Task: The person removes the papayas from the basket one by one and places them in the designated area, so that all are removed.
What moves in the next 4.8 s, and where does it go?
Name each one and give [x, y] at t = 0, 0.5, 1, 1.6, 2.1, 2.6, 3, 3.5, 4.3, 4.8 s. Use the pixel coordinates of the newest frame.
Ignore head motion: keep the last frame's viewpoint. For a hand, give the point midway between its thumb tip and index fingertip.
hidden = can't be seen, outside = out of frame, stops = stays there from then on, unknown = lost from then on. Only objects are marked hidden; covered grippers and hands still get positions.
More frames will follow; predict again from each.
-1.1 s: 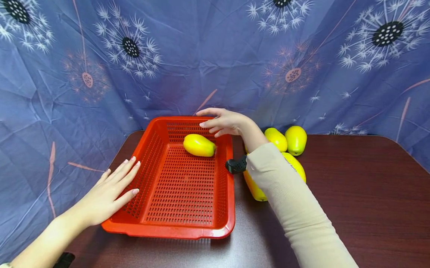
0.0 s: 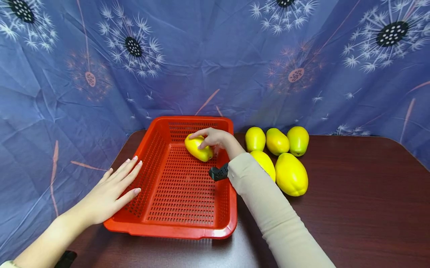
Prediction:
yellow papaya: [198, 148] [197, 149] [193, 145] [192, 132] [207, 125] [230, 126] [250, 130] [275, 134] [314, 151] [325, 164]
right hand: [197, 144] [194, 147] [192, 141] [192, 126] [208, 117] [234, 117] [256, 121] [285, 125] [325, 145] [338, 158]

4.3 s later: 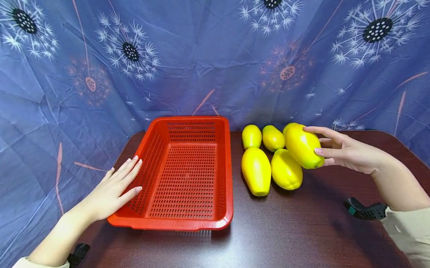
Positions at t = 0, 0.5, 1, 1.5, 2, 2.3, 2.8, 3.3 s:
yellow papaya: [304, 146] [316, 158] [317, 166] [314, 170] stops
right hand: [315, 139] [328, 152] [328, 160] [323, 164] [321, 162] [321, 162] [323, 160] [355, 140]

